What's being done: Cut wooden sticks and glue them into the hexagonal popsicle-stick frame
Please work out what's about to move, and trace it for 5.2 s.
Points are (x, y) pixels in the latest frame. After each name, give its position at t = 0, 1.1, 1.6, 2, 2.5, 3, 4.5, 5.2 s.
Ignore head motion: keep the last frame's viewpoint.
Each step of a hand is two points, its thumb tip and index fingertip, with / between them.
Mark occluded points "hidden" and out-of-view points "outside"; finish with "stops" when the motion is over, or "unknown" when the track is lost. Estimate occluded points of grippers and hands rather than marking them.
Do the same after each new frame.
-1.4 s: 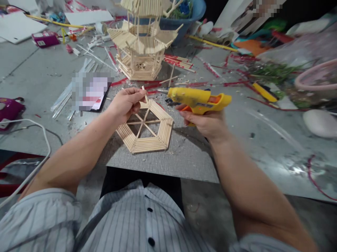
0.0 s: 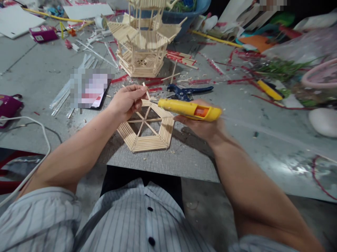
yellow hot glue gun: (192, 109) (193, 108) (194, 108) (202, 105) (206, 96) stops
short wooden stick: (146, 91) (148, 92) (148, 92) (148, 91) (157, 104) stops
left hand: (146, 88)/(143, 93) (150, 89)/(145, 94) (150, 89)/(144, 94) (149, 89)/(146, 95) (160, 106)/(155, 107) stops
right hand: (172, 118)/(178, 111) (175, 117)/(182, 111) (175, 118)/(182, 111) (180, 117)/(188, 108) (188, 111)/(193, 108) stops

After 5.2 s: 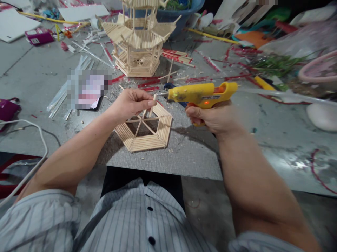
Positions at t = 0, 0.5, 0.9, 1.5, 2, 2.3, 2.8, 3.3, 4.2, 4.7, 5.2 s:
yellow hot glue gun: (203, 94) (221, 84) (217, 86) (215, 87) (215, 87) (215, 87) (215, 87) stops
short wooden stick: (153, 102) (153, 122) (149, 133) (148, 134) stops
left hand: (158, 105)/(152, 107) (148, 126)/(148, 127) (147, 134)/(148, 135) stops
right hand: (184, 109)/(191, 106) (201, 99)/(204, 99) (197, 101)/(201, 100) (197, 102)/(200, 99) (197, 103)/(202, 98) (197, 102)/(201, 98) (197, 101)/(200, 99) (195, 103)/(200, 98) (195, 102)/(199, 100) stops

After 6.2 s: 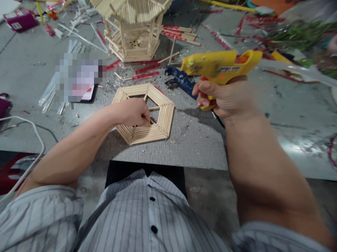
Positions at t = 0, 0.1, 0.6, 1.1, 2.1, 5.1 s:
yellow hot glue gun: (221, 66) (221, 66) (221, 66) (220, 66) (238, 52) (259, 82)
hexagonal wooden stick frame: (143, 111) (143, 111) (143, 111) (143, 111) (141, 111) (136, 115)
left hand: (146, 125)/(147, 127) (146, 125)/(146, 127) (146, 125)/(146, 127) (146, 125)/(146, 127) (126, 110)/(133, 111) (116, 82)/(124, 81)
right hand: (199, 86)/(202, 83) (199, 86)/(202, 83) (199, 87)/(202, 82) (198, 87)/(201, 83) (217, 70)/(215, 71) (204, 59)/(201, 59)

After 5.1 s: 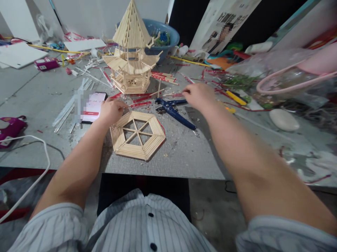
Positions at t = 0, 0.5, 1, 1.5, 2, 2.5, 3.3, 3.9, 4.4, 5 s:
long wooden stick: (157, 92) (157, 92) (154, 96) (156, 86) (158, 114) (151, 130) (143, 143) stops
left hand: (121, 108)/(126, 107) (122, 113)/(126, 114) (119, 109)/(123, 108) (121, 106)/(125, 98) (145, 111)/(143, 112) (146, 134)/(143, 136) (138, 144)/(138, 146) (138, 144)/(138, 146) (137, 144)/(137, 146) (137, 145)/(135, 147)
right hand: (184, 95)/(182, 95) (135, 106)/(133, 106) (157, 96)/(158, 96) (159, 92)/(160, 91) (155, 117)/(162, 113) (152, 132)/(154, 131) (146, 144)/(146, 146) (145, 145)/(146, 147) (147, 144)/(147, 147) (154, 131)/(154, 136)

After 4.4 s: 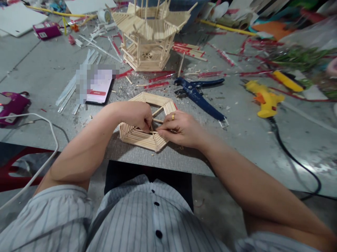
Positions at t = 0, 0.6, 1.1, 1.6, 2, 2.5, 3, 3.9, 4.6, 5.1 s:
blue cutting pliers: (193, 91) (193, 91) (193, 91) (193, 91) (193, 91) (193, 91) (193, 91) (193, 91) (215, 71) (240, 47)
long wooden stick: (154, 132) (156, 133) (159, 128) (157, 130) (158, 131) (153, 133) (153, 133) (169, 100) (162, 78) (169, 73)
left hand: (146, 131)/(146, 134) (147, 132)/(144, 134) (150, 129)/(147, 131) (147, 131)/(146, 133) (147, 131)/(146, 134) (146, 133)/(147, 135) (146, 132)/(146, 134) (162, 104)/(158, 110) (161, 84)/(156, 89) (166, 83)/(160, 87)
right hand: (159, 131)/(158, 136) (170, 116)/(168, 122) (175, 110)/(173, 115) (165, 123)/(162, 125) (163, 126)/(159, 127) (154, 135)/(154, 133) (154, 134)/(155, 136) (188, 96)/(187, 96) unknown

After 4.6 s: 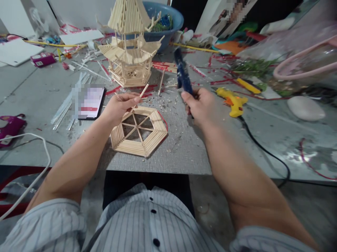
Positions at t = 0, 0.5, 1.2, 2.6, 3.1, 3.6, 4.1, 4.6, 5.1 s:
blue cutting pliers: (182, 87) (192, 72) (200, 72) (161, 103) (158, 107) stops
long wooden stick: (141, 96) (144, 94) (155, 102) (146, 93) (148, 97) stops
left hand: (143, 100)/(140, 103) (146, 99)/(143, 102) (154, 107)/(151, 111) (145, 100)/(143, 104) (141, 105)/(143, 108) (143, 106)/(141, 109) (144, 104)/(139, 110) (143, 103)/(142, 110) (145, 106)/(144, 110)

